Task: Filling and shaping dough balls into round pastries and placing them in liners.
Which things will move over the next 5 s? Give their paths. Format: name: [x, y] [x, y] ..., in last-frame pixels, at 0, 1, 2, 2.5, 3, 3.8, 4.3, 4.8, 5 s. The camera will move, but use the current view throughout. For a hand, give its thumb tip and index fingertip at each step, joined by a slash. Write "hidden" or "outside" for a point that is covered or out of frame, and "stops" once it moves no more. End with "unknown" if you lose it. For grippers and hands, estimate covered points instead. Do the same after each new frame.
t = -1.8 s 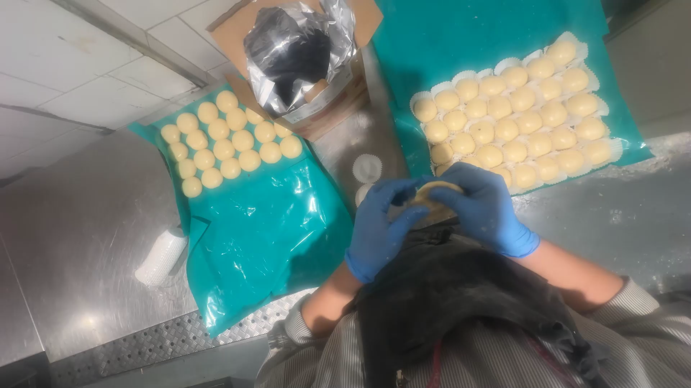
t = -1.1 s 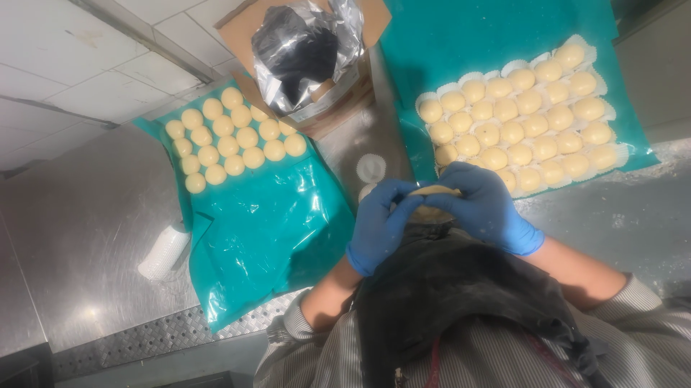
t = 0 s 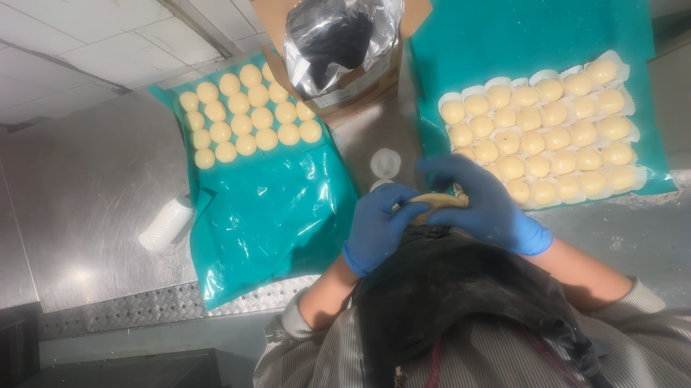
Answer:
yellow dough ball: [435, 203] [428, 194] [387, 197] [325, 210] [306, 204] [326, 94] [321, 96] [319, 94] [323, 109]
portion of chocolate chips: hidden hidden hidden hidden hidden hidden [311, 87] [318, 90] [322, 108]
left hand: [422, 208]/[423, 202] [433, 213]/[420, 182] [387, 213]/[391, 166] [303, 217]/[317, 195] [282, 214]/[300, 194] [319, 93]/[308, 69] [278, 102]/[308, 63] [332, 90]/[314, 73] [331, 110]/[319, 89]
right hand: [425, 218]/[423, 169] [432, 184]/[437, 195] [389, 198]/[397, 203] [312, 76]/[304, 50] [337, 80]/[337, 61] [312, 90]/[317, 85] [328, 83]/[302, 84] [316, 60]/[304, 69] [326, 37]/[310, 32]

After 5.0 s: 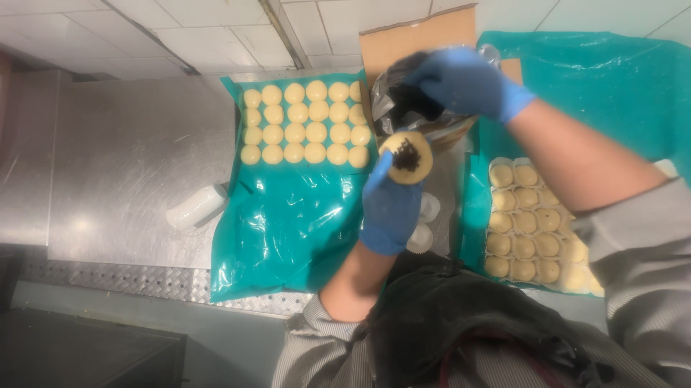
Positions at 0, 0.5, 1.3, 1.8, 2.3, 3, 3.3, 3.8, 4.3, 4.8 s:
yellow dough ball: [407, 157] [439, 200] [604, 267] [629, 282] [628, 283] [648, 289] [629, 284] [620, 303] [628, 302] [627, 273]
portion of chocolate chips: [406, 156] [439, 197] [603, 267] [615, 278] [628, 289] [648, 289] [628, 288] [616, 305] [622, 289] [628, 273]
left hand: [413, 161]/[409, 139] [439, 204]/[436, 173] [631, 274]/[607, 241] [651, 277]/[637, 262] [661, 282]/[650, 274] [660, 300]/[673, 285] [642, 281]/[642, 263] [632, 306]/[643, 290] [636, 319]/[652, 308] [655, 277]/[645, 250]
right hand: [422, 91]/[408, 82] [467, 153]/[458, 143] [625, 265]/[623, 252] [655, 296]/[650, 281] [645, 294]/[655, 287] [656, 286]/[666, 290] [656, 300]/[659, 296] [635, 303]/[640, 298] [631, 316]/[639, 297] [636, 282]/[645, 276]

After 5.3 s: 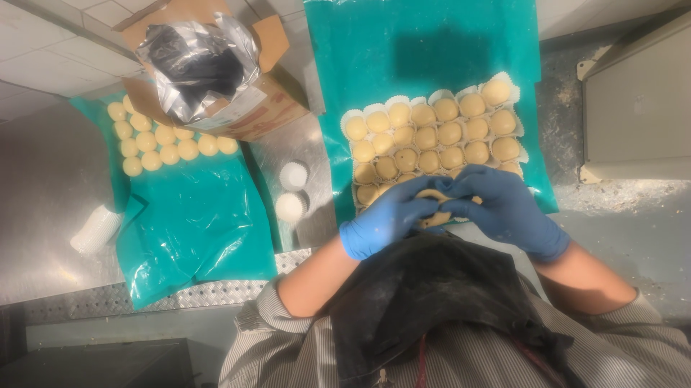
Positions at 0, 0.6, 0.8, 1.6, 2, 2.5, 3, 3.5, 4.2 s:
yellow dough ball: [434, 208] [441, 208] [440, 207] [440, 200] [441, 208] [449, 213] [437, 235] [429, 232] [416, 225]
portion of chocolate chips: hidden hidden hidden [439, 193] [444, 199] [451, 205] hidden hidden hidden
left hand: [432, 198]/[448, 186] [442, 199]/[457, 191] [437, 192]/[456, 176] [434, 195]/[448, 171] [436, 202]/[456, 182] [432, 218]/[456, 182] [447, 214]/[458, 201] [388, 167]/[480, 167] [373, 174]/[456, 153]
right hand: [442, 207]/[450, 199] [444, 221]/[452, 198] [449, 209]/[463, 204] [451, 205]/[459, 193] [444, 228]/[453, 219] [459, 220]/[472, 209] [439, 255]/[448, 232] [426, 252]/[443, 233] [410, 246]/[430, 230]

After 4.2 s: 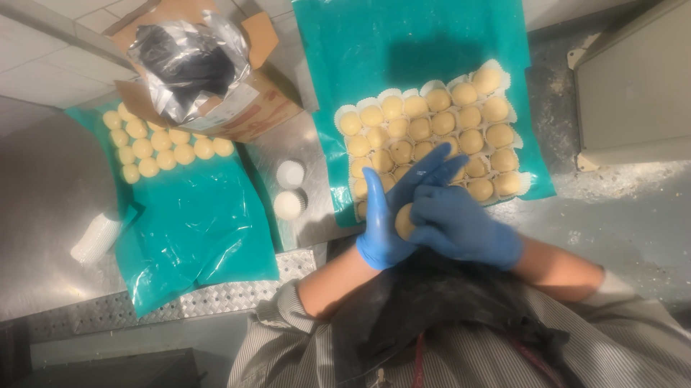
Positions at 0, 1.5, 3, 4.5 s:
yellow dough ball: [409, 221] [416, 204] [390, 223] [406, 170]
white paper liner: [289, 175] [289, 175] [289, 175] [394, 157]
left hand: [364, 172]/[445, 148] [402, 178]/[426, 192] [314, 151]/[360, 108] [403, 145]/[405, 146]
right hand: [404, 242]/[423, 226] [427, 239]/[420, 191] [395, 231]/[385, 202] [406, 179]/[410, 152]

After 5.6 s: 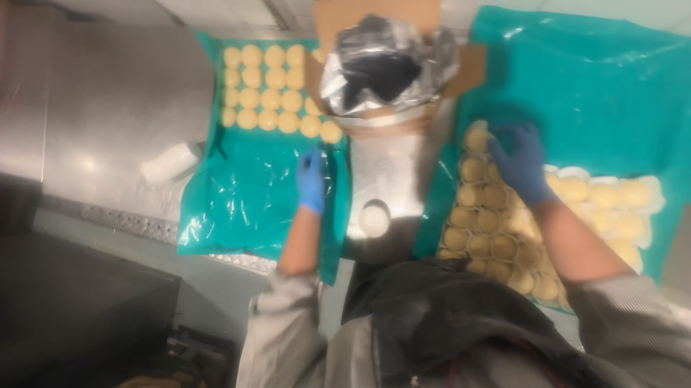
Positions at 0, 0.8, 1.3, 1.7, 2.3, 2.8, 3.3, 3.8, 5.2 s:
yellow dough ball: [331, 131] [319, 142] [492, 244] [505, 273] [511, 284] [530, 293] [541, 289] [546, 294] [515, 288]
left hand: [319, 153]/[319, 152] [331, 147]/[323, 147] [471, 257]/[473, 226] [505, 277]/[507, 254] [495, 279]/[496, 270] [513, 289]/[517, 279] [530, 292]/[533, 279] [527, 284]/[527, 278] [498, 283]/[501, 258]
right hand: [489, 142]/[496, 129] [553, 231]/[549, 223] [499, 242]/[502, 235] [506, 274]/[510, 266] [500, 288]/[513, 259] [512, 295]/[521, 280] [534, 287]/[540, 286] [532, 298]/[548, 279] [515, 297]/[515, 285]

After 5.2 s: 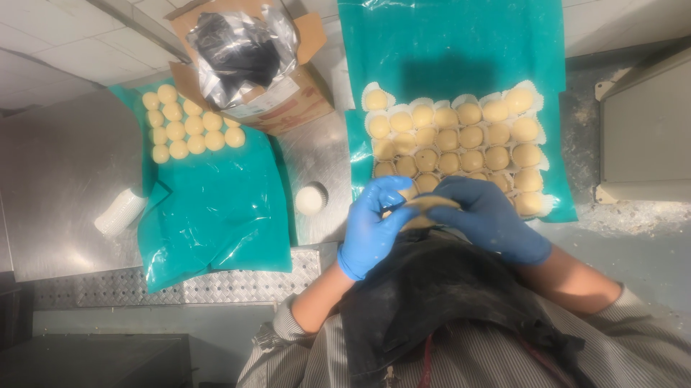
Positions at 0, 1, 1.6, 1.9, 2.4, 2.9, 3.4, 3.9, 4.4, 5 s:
yellow dough ball: [429, 208] [261, 205] [247, 211] [244, 199] [244, 114] [230, 82] [239, 81] [237, 101] [241, 147] [404, 178]
portion of chocolate chips: hidden hidden hidden hidden hidden hidden [245, 81] [238, 102] [242, 147] [404, 179]
left hand: [413, 209]/[408, 186] [243, 205]/[262, 190] [238, 217]/[247, 195] [234, 204]/[240, 181] [254, 118]/[235, 104] [201, 81]/[217, 56] [229, 75]/[237, 55] [248, 99]/[215, 89] [264, 148]/[239, 134] [394, 175]/[425, 143]
right hand: [431, 217]/[431, 207] [261, 83]/[259, 77] [321, 84]/[316, 52] [296, 85]/[301, 75] [261, 60]/[252, 56] [257, 70]/[258, 71] [256, 68]/[240, 69] [262, 61]/[245, 58] [268, 87]/[264, 82] [441, 179]/[426, 170]

